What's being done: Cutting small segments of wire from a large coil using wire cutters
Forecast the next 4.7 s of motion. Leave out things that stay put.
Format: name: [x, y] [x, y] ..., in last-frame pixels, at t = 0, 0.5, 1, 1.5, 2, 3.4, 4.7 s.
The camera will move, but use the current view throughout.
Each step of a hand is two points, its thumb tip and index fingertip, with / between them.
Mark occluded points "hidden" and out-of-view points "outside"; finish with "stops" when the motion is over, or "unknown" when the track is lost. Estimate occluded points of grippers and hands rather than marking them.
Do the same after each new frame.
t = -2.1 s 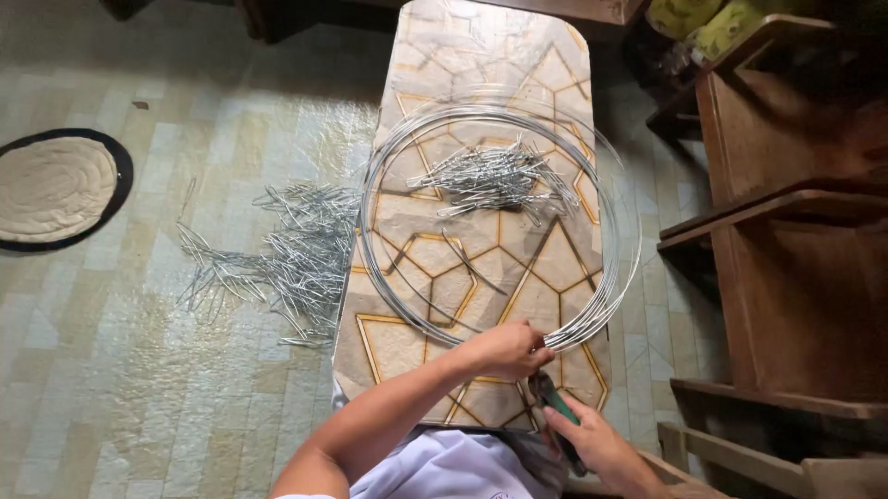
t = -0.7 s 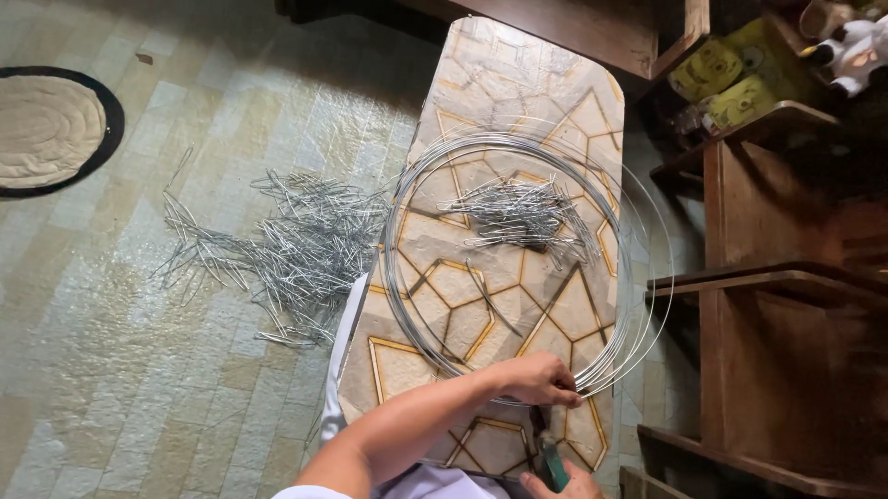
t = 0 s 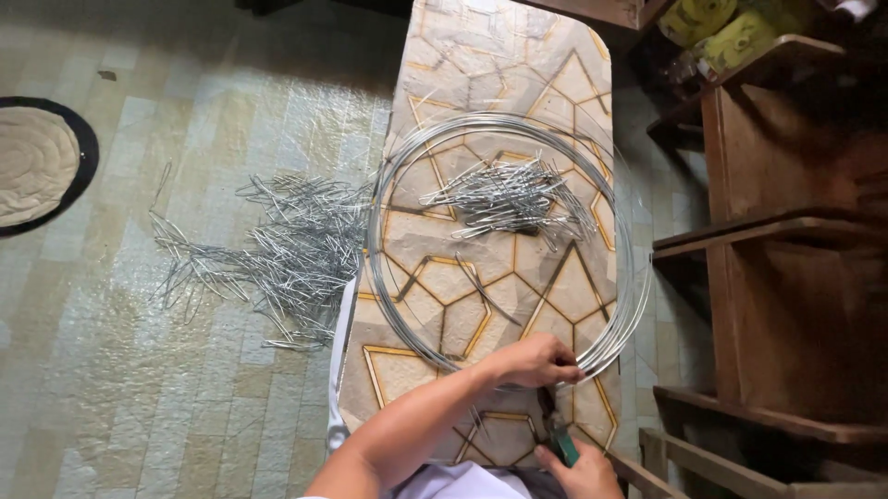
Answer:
green-handled wire cutters: [558, 431] [583, 450] [613, 416] [623, 439] stops
short silver wire segment: [484, 295] [484, 295] [484, 295] [484, 295] [484, 295] [488, 300] [478, 334]
left hand: [580, 376]/[569, 379] [576, 372]/[570, 377] [576, 358]/[577, 365] [576, 364]/[571, 366] [500, 352]/[490, 359] [460, 280]/[468, 274] [501, 340]/[504, 326]
right hand: [539, 450]/[551, 453] [559, 461]/[569, 448] [572, 420]/[598, 399] [608, 330]/[608, 337] [617, 337]/[619, 341] [615, 340]/[613, 339] [558, 326]/[562, 331]

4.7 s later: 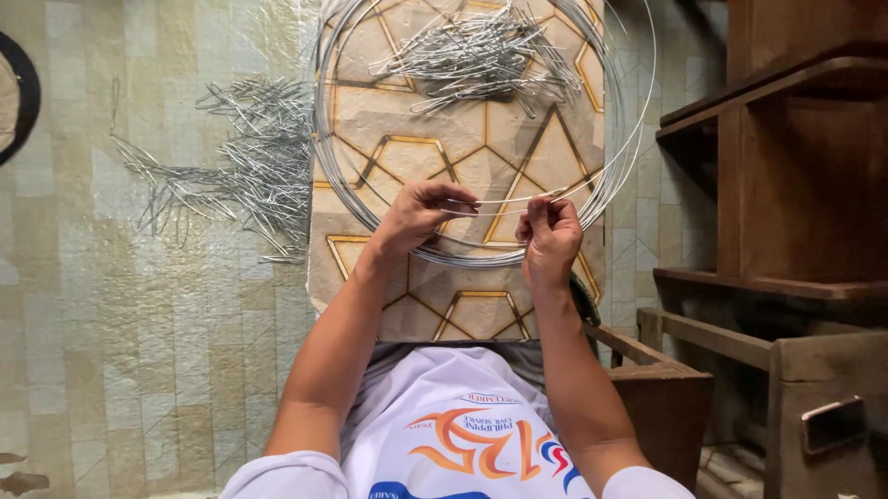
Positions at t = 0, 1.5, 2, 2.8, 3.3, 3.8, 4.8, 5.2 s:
green-handled wire cutters: [583, 297] [556, 208] [512, 161] stops
short silver wire segment: [447, 209] [478, 192] [484, 195] stops
left hand: [471, 214]/[474, 198] [446, 191]/[449, 179] [445, 192]/[450, 183] [446, 188]/[449, 183] [449, 196]/[456, 189] [452, 197]/[458, 190] [449, 179]/[449, 167] [443, 175]/[446, 169]
right hand: [536, 196]/[541, 202] [551, 234]/[575, 202] [544, 188]/[556, 161] [512, 219]/[525, 194] [521, 215]/[517, 200] [519, 217]/[517, 211] stops

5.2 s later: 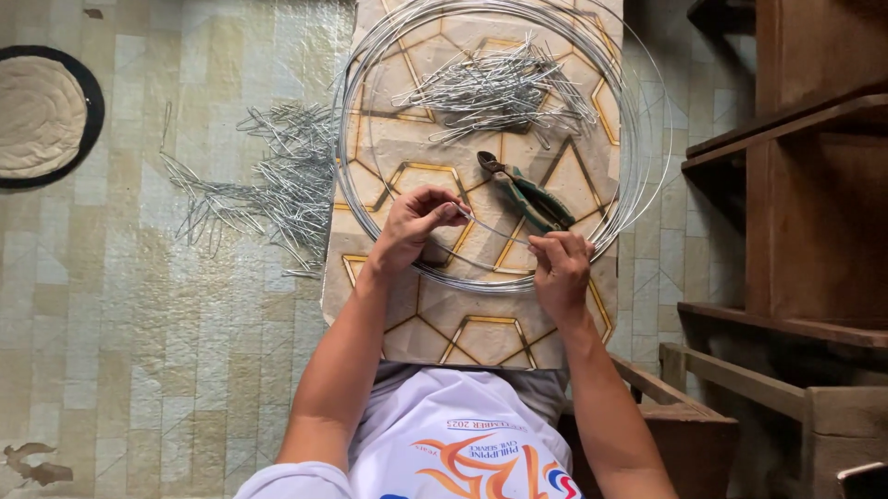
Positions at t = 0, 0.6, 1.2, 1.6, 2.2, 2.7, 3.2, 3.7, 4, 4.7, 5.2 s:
short silver wire segment: [490, 229] [490, 228] [489, 230] [495, 231] [500, 250] [503, 246] [500, 238] [465, 240] [466, 240] [457, 238] [465, 240]
left hand: [455, 204]/[458, 198] [449, 200]/[459, 199] [449, 201]/[458, 202] [473, 207]/[473, 188] [515, 255]/[510, 257] [512, 254]/[512, 253] [473, 216]/[456, 200] [425, 204]/[454, 219] [418, 201]/[442, 226] [405, 201]/[428, 224] [423, 204]/[448, 230]
right hand: [532, 243]/[530, 240] [531, 243]/[529, 239] [532, 243]/[530, 242] [536, 244]/[534, 245] [525, 251]/[523, 254] [524, 252]/[521, 248] [537, 247]/[535, 246] [514, 250]/[512, 249] [509, 253]/[508, 251] stops

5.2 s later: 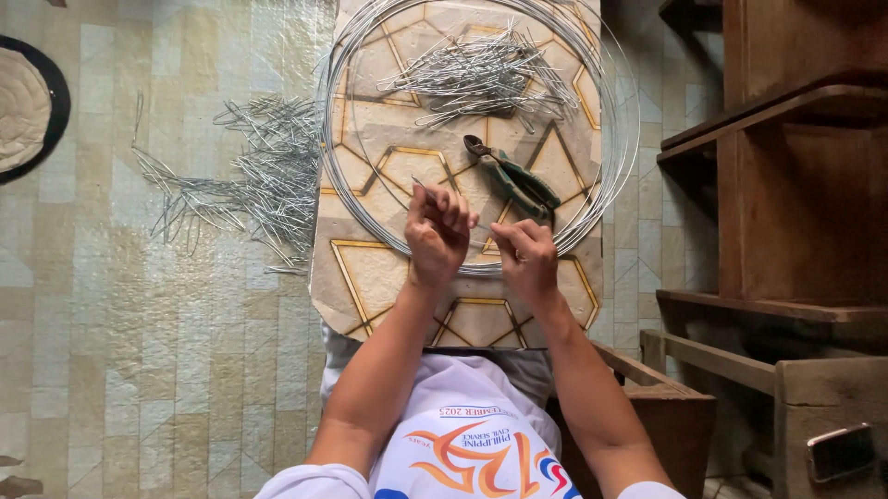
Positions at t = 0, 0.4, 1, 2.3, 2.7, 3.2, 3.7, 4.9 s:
short silver wire segment: [454, 218] [447, 228] [443, 230] [438, 229] [440, 223] [442, 231] [528, 270] [422, 187]
left hand: [412, 182]/[438, 208] [406, 188]/[429, 220] [394, 189]/[426, 222] [382, 189]/[416, 223] [383, 191]/[417, 224] [394, 204]/[428, 232] [571, 293]/[538, 283] [456, 198]/[456, 176]

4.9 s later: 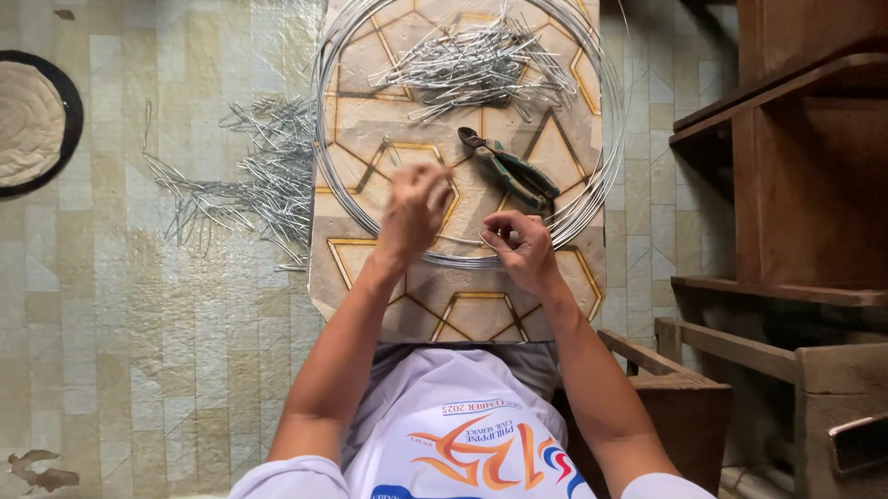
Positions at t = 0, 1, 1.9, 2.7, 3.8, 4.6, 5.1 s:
left hand: [454, 193]/[452, 171] [486, 238]/[490, 231] [488, 246]/[479, 247] [487, 249]/[486, 245] [493, 239]/[495, 239] stops
right hand: [482, 235]/[484, 225] [490, 249]/[527, 229] [495, 234]/[516, 225] [503, 231]/[515, 228] [498, 229]/[506, 230] stops

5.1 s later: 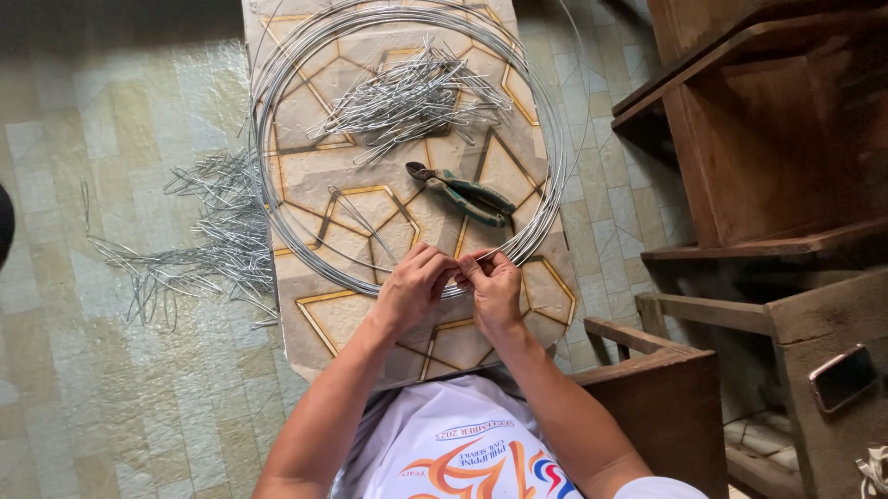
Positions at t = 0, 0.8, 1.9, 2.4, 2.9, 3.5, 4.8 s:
left hand: [454, 269]/[456, 269] [456, 266]/[458, 264] [459, 272]/[459, 270] [458, 273]/[459, 272] [460, 281]/[455, 276] [460, 267]/[464, 266] [483, 273]/[491, 263]
right hand: [463, 255]/[469, 257] [472, 249]/[472, 248] [472, 252]/[474, 252] [474, 251]/[475, 252] [513, 236]/[514, 238] [526, 235]/[520, 230] [570, 153]/[585, 157]

